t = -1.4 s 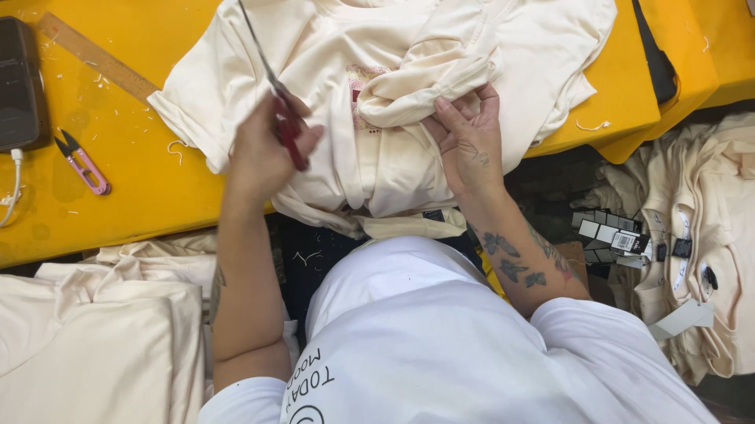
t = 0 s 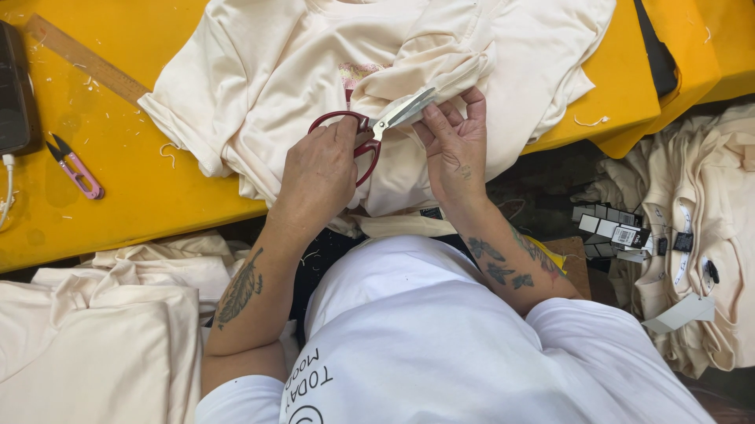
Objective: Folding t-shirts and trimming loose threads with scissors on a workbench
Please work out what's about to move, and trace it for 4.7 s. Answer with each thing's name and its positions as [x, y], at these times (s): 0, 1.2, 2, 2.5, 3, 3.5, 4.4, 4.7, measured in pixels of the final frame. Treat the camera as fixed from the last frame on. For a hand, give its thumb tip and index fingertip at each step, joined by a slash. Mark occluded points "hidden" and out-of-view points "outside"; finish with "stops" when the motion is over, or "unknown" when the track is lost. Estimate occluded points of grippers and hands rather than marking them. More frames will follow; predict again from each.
red-handled scissors: [373, 127] [268, 105] [259, 109] [106, 82] [119, 98] stops
cream t-shirt with pink FUBU print: [377, 94] [381, 95] [363, 101] [365, 95] [371, 104] [370, 107] [369, 109] [364, 109]
left hand: [343, 157]/[353, 129] [378, 117]/[377, 112] [271, 110]/[267, 88] [110, 79]/[110, 62] [311, 1]/[298, 11] [279, 68]/[264, 73] [271, 60]/[257, 62] [271, 59]/[260, 50]
right hand: [428, 102]/[457, 83] [464, 213]/[469, 206] [535, 48]/[553, 32] outside/[445, 13] [443, 58]/[460, 35] [476, 18]/[478, 29] [463, 31]/[472, 29] [415, 57]/[419, 64]

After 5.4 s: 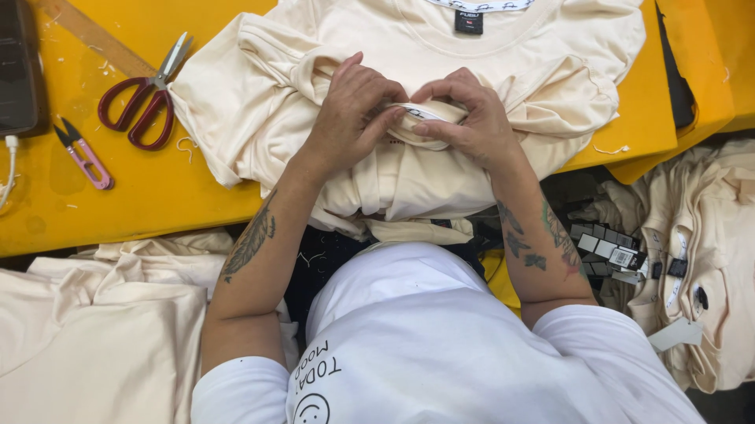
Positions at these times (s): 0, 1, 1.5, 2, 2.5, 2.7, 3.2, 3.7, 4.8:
left hand: [405, 109]/[402, 102] [403, 114]/[405, 111] [397, 115]/[407, 113] [407, 124]/[408, 115] [408, 122]/[409, 119] [407, 123]/[410, 121] [409, 123]/[407, 121] [406, 114]/[408, 113] [402, 126]/[400, 121]
right hand: [416, 122]/[418, 100] [409, 120]/[412, 115] [410, 120]/[411, 116] [410, 129]/[411, 117] [409, 128]/[412, 121] [410, 128]/[411, 119] [406, 130]/[411, 124] [407, 131]/[411, 124] [395, 217]/[436, 192]

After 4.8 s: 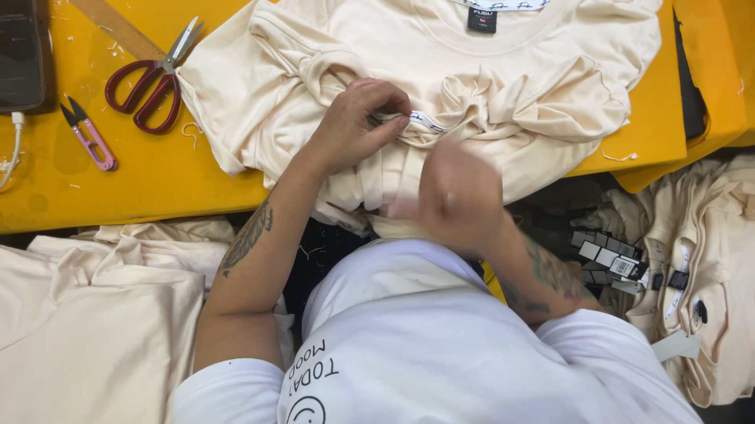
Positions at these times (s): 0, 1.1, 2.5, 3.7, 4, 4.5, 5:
right hand: [397, 212]/[439, 189] outside/[455, 410] [406, 127]/[415, 118] [408, 124]/[418, 116] stops

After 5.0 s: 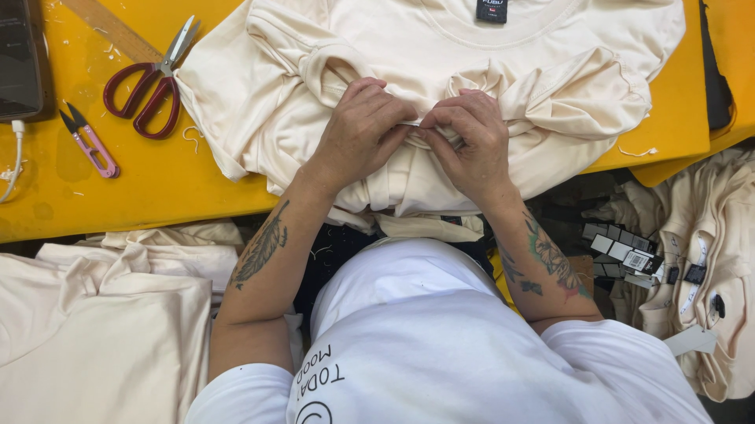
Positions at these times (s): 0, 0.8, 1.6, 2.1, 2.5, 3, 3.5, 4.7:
cream t-shirt with pink FUBU print: [407, 139] [408, 139] [408, 138] [408, 139] [409, 139] [412, 140] [412, 139] [384, 130]
left hand: [413, 122]/[416, 117] [414, 122]/[418, 109] [412, 121]/[415, 110] [411, 120]/[412, 106] [412, 123]/[413, 105] [414, 124]/[411, 111] [352, 51]/[330, 22] outside
right hand: [417, 125]/[426, 123] [429, 116]/[436, 94] [436, 112]/[446, 91] [438, 112]/[449, 89] [418, 127]/[426, 102] [422, 121]/[423, 112] [473, 121]/[492, 57] outside

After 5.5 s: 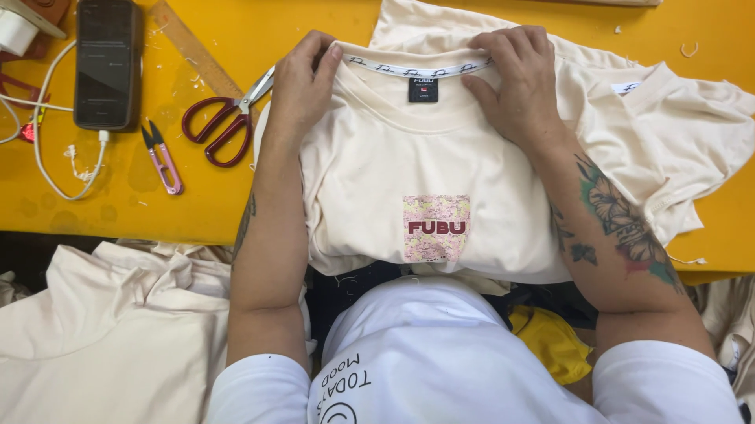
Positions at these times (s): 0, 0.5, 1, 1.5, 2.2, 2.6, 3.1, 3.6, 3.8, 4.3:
red-handled scissors: [236, 112] [239, 110] [227, 69] [463, 37] [485, 54] [473, 43] [469, 42] [476, 44] [473, 43] [471, 40]
left hand: [336, 48]/[336, 55] [238, 112]/[230, 99] [241, 102]/[226, 86] [464, 61]/[461, 51] [469, 67]/[479, 56] [478, 62]/[479, 53] [479, 64]/[480, 53] [470, 59]/[470, 49] [478, 60]/[473, 50] [481, 62]/[477, 53]
right hand: [466, 72]/[479, 48] [462, 80]/[469, 60] [468, 84]/[474, 70] [472, 82]/[477, 70] [474, 78]/[485, 74] [474, 78]/[475, 68] stops

